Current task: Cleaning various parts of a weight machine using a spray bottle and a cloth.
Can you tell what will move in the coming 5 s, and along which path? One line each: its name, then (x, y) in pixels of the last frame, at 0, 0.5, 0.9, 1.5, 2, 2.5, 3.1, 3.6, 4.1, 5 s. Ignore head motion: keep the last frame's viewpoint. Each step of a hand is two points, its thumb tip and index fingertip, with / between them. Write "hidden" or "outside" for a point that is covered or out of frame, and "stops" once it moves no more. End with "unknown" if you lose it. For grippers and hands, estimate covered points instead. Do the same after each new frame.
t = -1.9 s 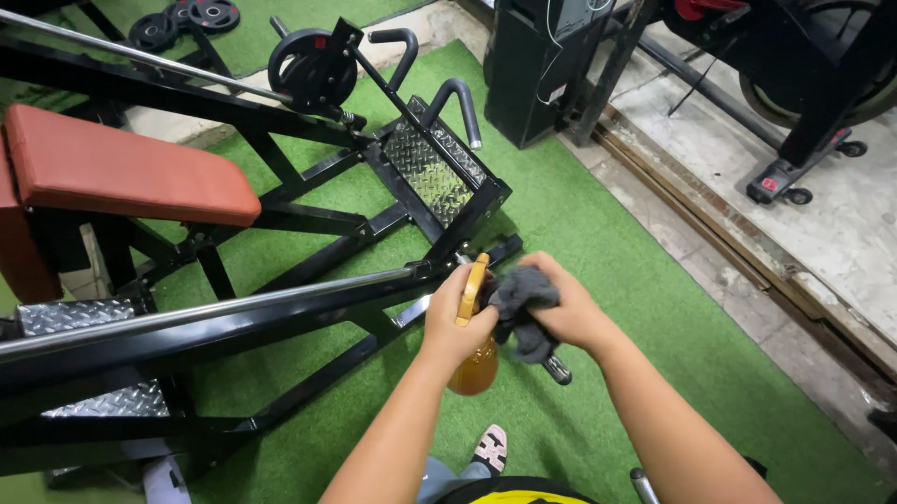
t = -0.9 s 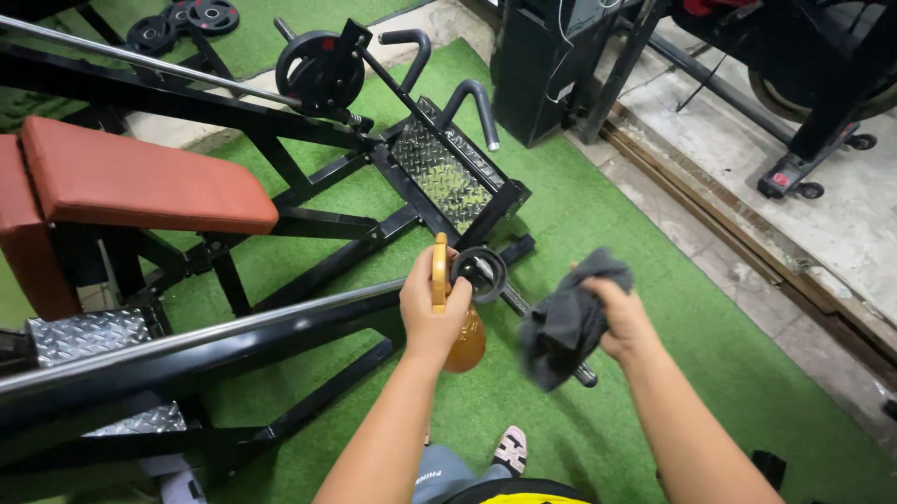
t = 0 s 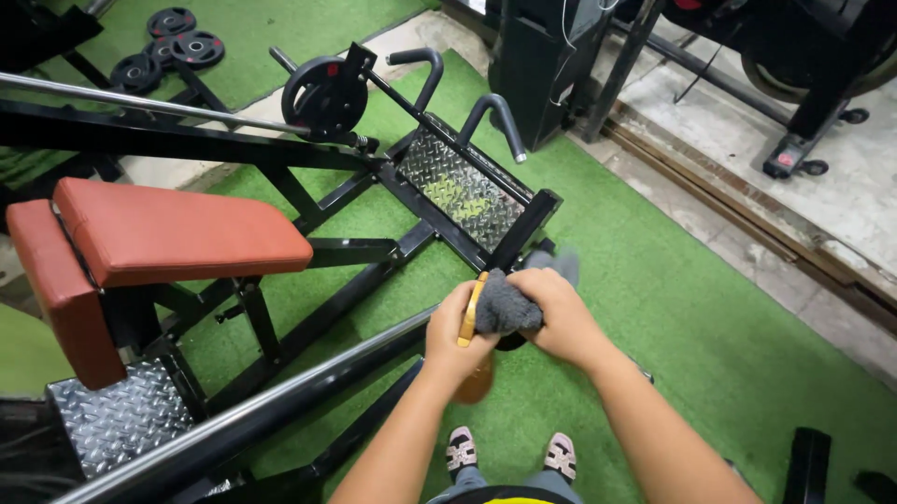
amber spray bottle: (474, 347) (463, 317) (461, 320) (460, 336) (459, 298) (476, 313) (517, 310) (637, 348) (639, 436) outside
dark gray cloth: (510, 302) (516, 295) (489, 274) (501, 277) (506, 273) (531, 288) (572, 289) (681, 320) (682, 458) outside
left hand: (499, 326)/(487, 287) (477, 304)/(460, 270) (476, 310)/(460, 269) (478, 305)/(464, 267) (476, 291)/(458, 254) (504, 313)/(485, 275) (533, 302)/(526, 268) (659, 339)/(656, 298) (666, 445)/(682, 418) outside
right hand: (519, 318)/(514, 277) (514, 294)/(522, 265) (497, 294)/(511, 252) (497, 290)/(511, 257) (493, 287)/(511, 253) (523, 298)/(541, 260) (566, 299)/(585, 259) (670, 349)/(703, 301) (678, 461)/(705, 450) outside

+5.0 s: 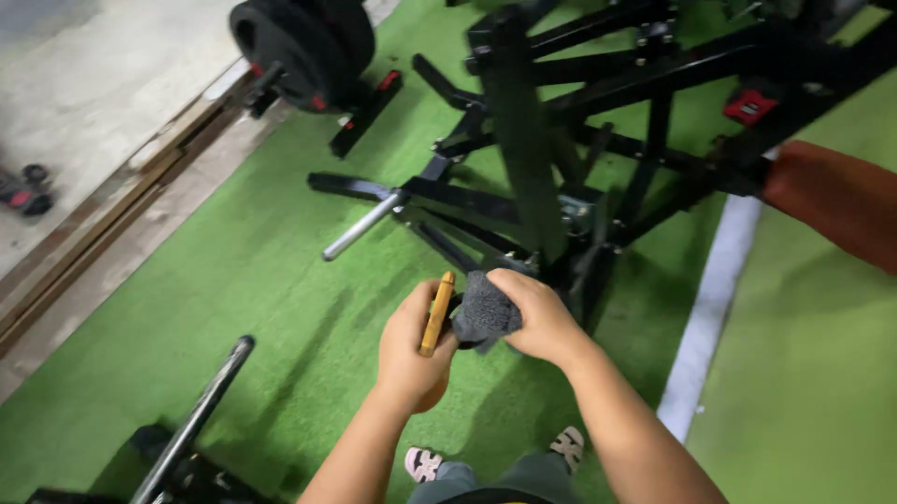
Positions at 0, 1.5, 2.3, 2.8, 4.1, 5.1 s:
amber spray bottle: (436, 329) (661, 284) (764, 202) (856, 184) outside outside
dark gray cloth: (485, 309) (826, 237) (793, 143) (846, 105) (893, 50) outside
left hand: (454, 329)/(447, 285) (696, 239)/(685, 209) (793, 157)/(793, 107) (872, 137)/(859, 94) outside outside
right hand: (491, 320)/(486, 275) outside/(817, 223) (799, 166)/(826, 104) (833, 127)/(840, 86) (883, 77)/outside outside

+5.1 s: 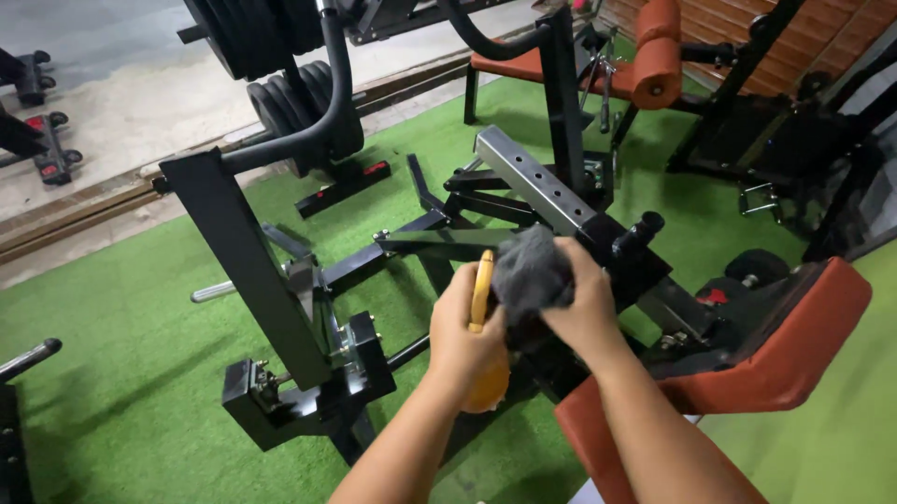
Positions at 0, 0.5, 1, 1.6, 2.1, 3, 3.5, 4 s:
amber spray bottle: (484, 357) (480, 354) (464, 301) (446, 377) (467, 351) (465, 371) (465, 387) (455, 390)
dark gray cloth: (531, 274) (515, 287) (520, 273) (483, 327) (524, 288) (513, 295) (512, 299) (495, 312)
left hand: (501, 306)/(490, 267) (499, 309)/(491, 275) (484, 305)/(469, 263) (481, 331)/(471, 296) (477, 316)/(463, 288) (476, 330)/(462, 295) (479, 333)/(467, 304) (474, 340)/(461, 307)
right hand: (536, 289)/(551, 241) (513, 301)/(521, 261) (506, 289)/(531, 250) (490, 323)/(493, 291) (504, 301)/(530, 269) (500, 318)/(526, 276) (510, 315)/(524, 284) (494, 327)/(516, 291)

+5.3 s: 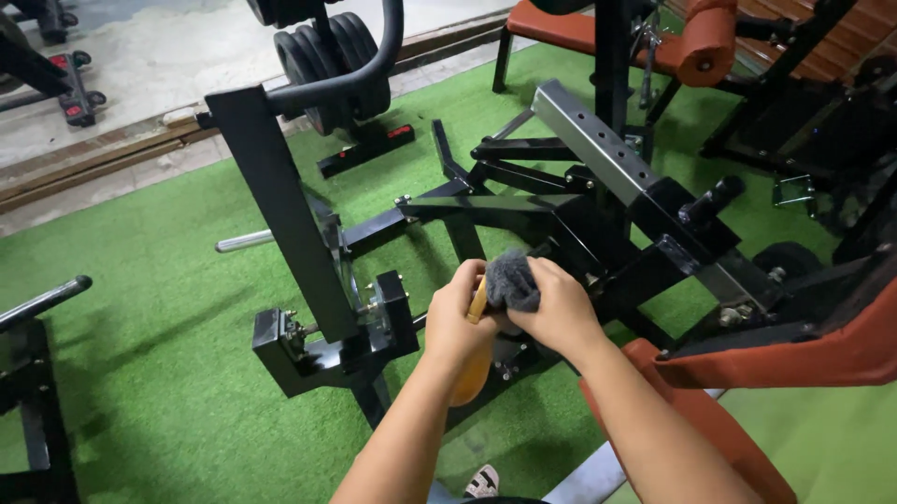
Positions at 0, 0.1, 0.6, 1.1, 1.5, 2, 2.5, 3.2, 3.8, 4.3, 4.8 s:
amber spray bottle: (472, 358) (472, 359) (455, 274) (489, 332) (501, 339) (474, 316) (365, 374) (223, 435) (125, 457) (29, 384) outside
dark gray cloth: (513, 283) (514, 284) (553, 327) (519, 265) (532, 274) (506, 270) (430, 324) (297, 347) (249, 368) (156, 316) (198, 226)
black barbell collar ring: hidden hidden (486, 270) hidden hidden hidden (375, 330) (247, 380) (177, 397) (86, 343) (172, 244)
left hand: (505, 313)/(490, 270) (505, 314)/(492, 272) (479, 277)/(458, 237) (506, 302)/(486, 262) (520, 295)/(502, 264) (477, 293)/(451, 272) (363, 343)/(333, 327) (225, 394)/(188, 375) (126, 419)/(83, 407) (35, 355)/outside outside
right hand: (511, 307)/(513, 265) (513, 308)/(515, 267) (562, 308)/(571, 284) (520, 282)/(530, 252) (529, 290)/(532, 254) (498, 293)/(517, 248) (435, 324)/(425, 288) (280, 346)/(274, 332) (235, 361)/(213, 370) (150, 314)/(133, 318) (187, 234)/(183, 223)

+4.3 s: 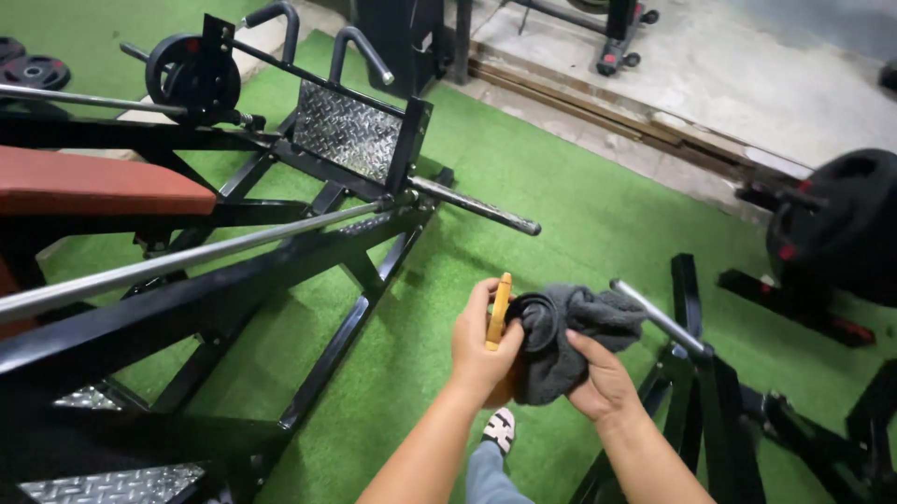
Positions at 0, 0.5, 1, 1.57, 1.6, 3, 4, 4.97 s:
amber spray bottle: (498, 336) (504, 241) (488, 182) (495, 162) (496, 163) (489, 164) (424, 161) (443, 141)
dark gray cloth: (575, 336) (634, 248) (607, 267) (572, 246) (571, 245) (507, 224) (450, 196) (483, 160)
black barbell collar ring: (533, 322) (601, 239) (586, 256) (553, 235) (553, 234) (528, 207) hidden (415, 168)
left hand: (519, 321)/(504, 285) (513, 221)/(501, 197) (499, 181)/(494, 162) (500, 158)/(493, 144) (501, 159)/(493, 145) (494, 160)/(487, 147) (430, 155)/(417, 142) (441, 134)/(425, 123)
right hand: (574, 332)/(558, 315) (621, 247)/(625, 232) (599, 264)/(602, 258) (563, 243)/(562, 241) (563, 241)/(561, 239) (517, 217)/(504, 216) (446, 197)/(468, 184) (487, 148)/(486, 152)

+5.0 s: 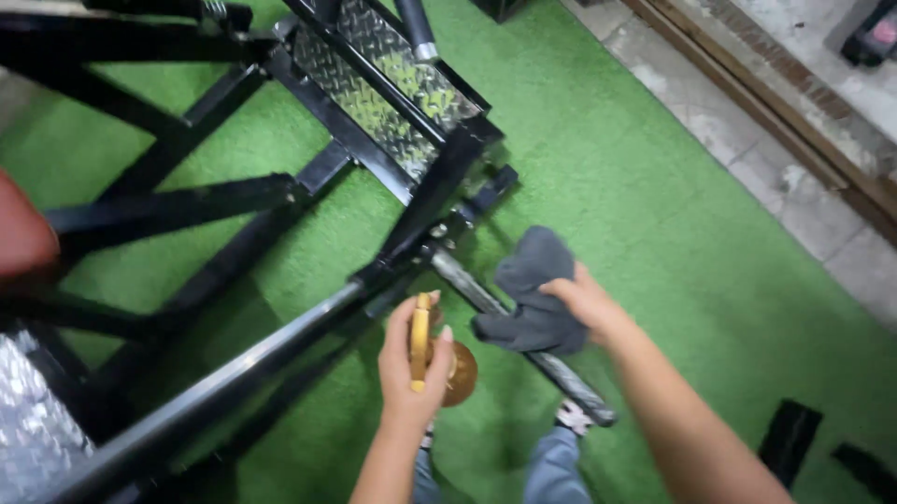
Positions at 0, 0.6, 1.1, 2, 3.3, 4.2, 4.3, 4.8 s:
amber spray bottle: (440, 358) (524, 315) (529, 250) (492, 213) (495, 229) (503, 213) (504, 216) (513, 177)
dark gray cloth: (534, 294) (648, 194) (547, 187) hidden (506, 210) (485, 199) (483, 197) (472, 192)
left hand: (445, 333)/(422, 299) (518, 279)/(491, 256) (524, 233)/(495, 216) (503, 210)/(471, 195) (499, 228)/(484, 211) (513, 211)/(480, 192) (516, 213)/(482, 192) (527, 174)/(492, 161)
right hand: (546, 287)/(547, 270) (658, 205)/(640, 201) (570, 182)/(559, 184) (444, 243)/(436, 229) (523, 196)/(501, 201) (463, 193)/(458, 191) (458, 198)/(455, 198) (490, 201)/(485, 184)

